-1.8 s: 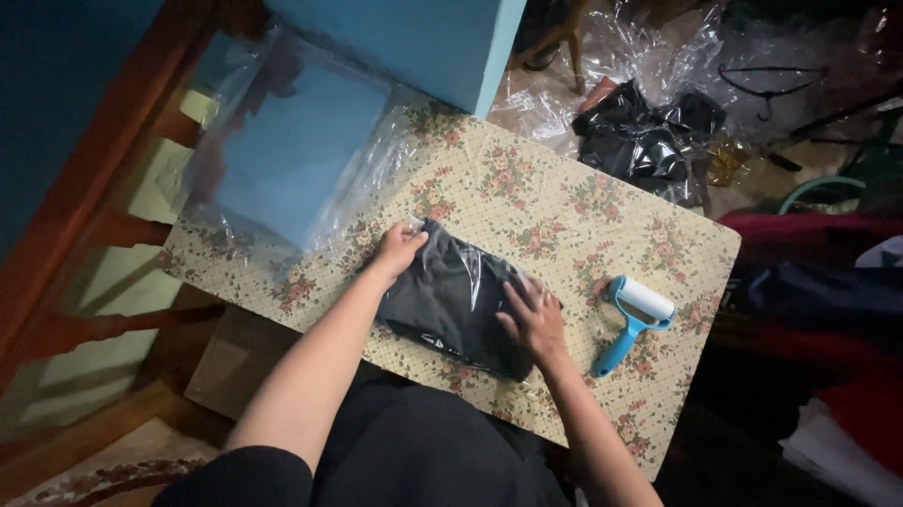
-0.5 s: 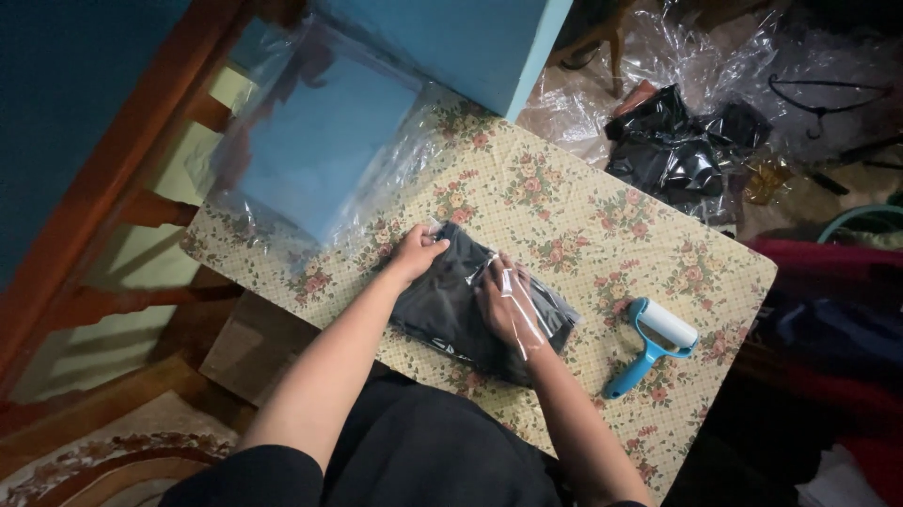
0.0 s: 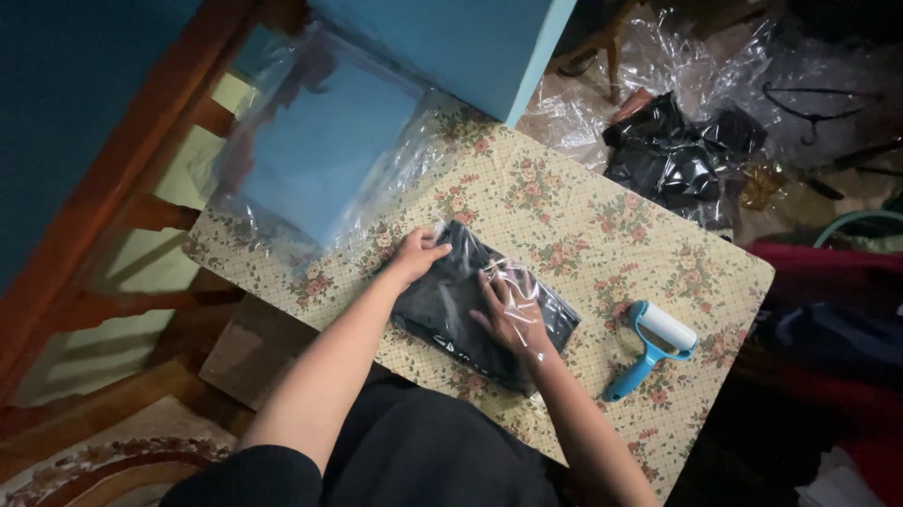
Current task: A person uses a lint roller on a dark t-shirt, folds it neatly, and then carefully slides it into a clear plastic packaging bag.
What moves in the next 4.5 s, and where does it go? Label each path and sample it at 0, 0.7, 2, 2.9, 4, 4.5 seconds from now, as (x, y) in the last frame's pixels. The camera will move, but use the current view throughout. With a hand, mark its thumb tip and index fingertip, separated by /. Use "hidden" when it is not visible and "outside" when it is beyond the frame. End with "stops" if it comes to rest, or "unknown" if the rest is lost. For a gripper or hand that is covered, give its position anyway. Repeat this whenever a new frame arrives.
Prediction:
dark folded t-shirt in clear plastic bag: (478, 306) (477, 302) (490, 306) (487, 320) (489, 339) (487, 342)
left hand: (452, 247)/(435, 235) (454, 251)/(430, 231) (482, 301)/(484, 259) (435, 316)/(422, 317) (474, 246)/(474, 245) (490, 255)/(485, 247)
right hand: (470, 315)/(479, 269) (469, 300)/(459, 267) (507, 394)/(531, 369) (558, 317)/(588, 306) (572, 291)/(579, 285) (579, 295)/(580, 288)

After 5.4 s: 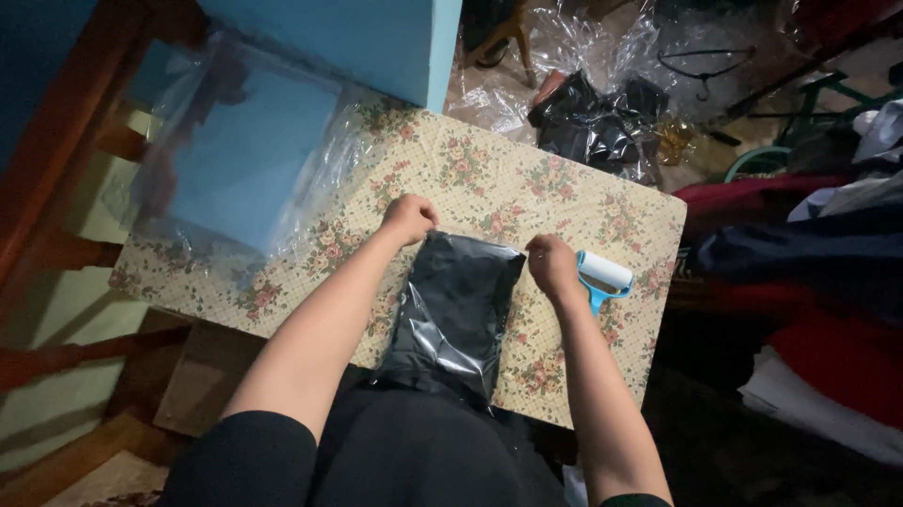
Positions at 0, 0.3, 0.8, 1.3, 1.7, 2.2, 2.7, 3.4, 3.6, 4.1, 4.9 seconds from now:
dark folded t-shirt in clear plastic bag: (451, 318) (450, 310) (447, 313) (448, 311) (448, 312) (448, 313) (446, 313) (446, 239) (446, 268) (456, 303) (465, 296)
left hand: (435, 226)/(439, 224) (428, 221)/(437, 219) (435, 232)/(433, 230) (437, 242)/(430, 230) (443, 227)/(438, 224) (433, 228)/(438, 213) (439, 228)/(436, 227) (511, 307)/(514, 307) (495, 341)/(498, 340) (503, 355)/(498, 325) (430, 271)/(423, 262)
right hand: (534, 248)/(526, 247) (528, 253)/(514, 241) (516, 260)/(507, 253) (495, 265)/(505, 256) (491, 265)/(506, 258) (497, 269)/(508, 253) (500, 265)/(505, 260) (505, 248)/(505, 253) (529, 297)/(533, 298) (508, 334)/(512, 322) (515, 323)/(516, 310)

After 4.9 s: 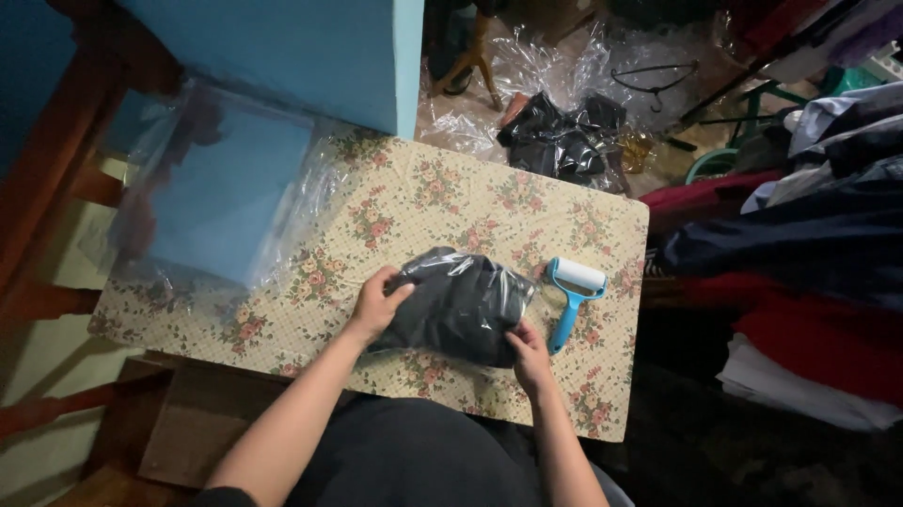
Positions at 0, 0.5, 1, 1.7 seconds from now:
dark folded t-shirt in clear plastic bag: (451, 308) (445, 307) (445, 309) (434, 318)
left hand: (416, 286)/(408, 278) (413, 299)/(408, 265) (415, 298)/(412, 265) (391, 294)/(377, 287)
right hand: (502, 330)/(502, 318) (506, 329)/(516, 310) (488, 316)/(508, 287) (500, 307)/(490, 302)

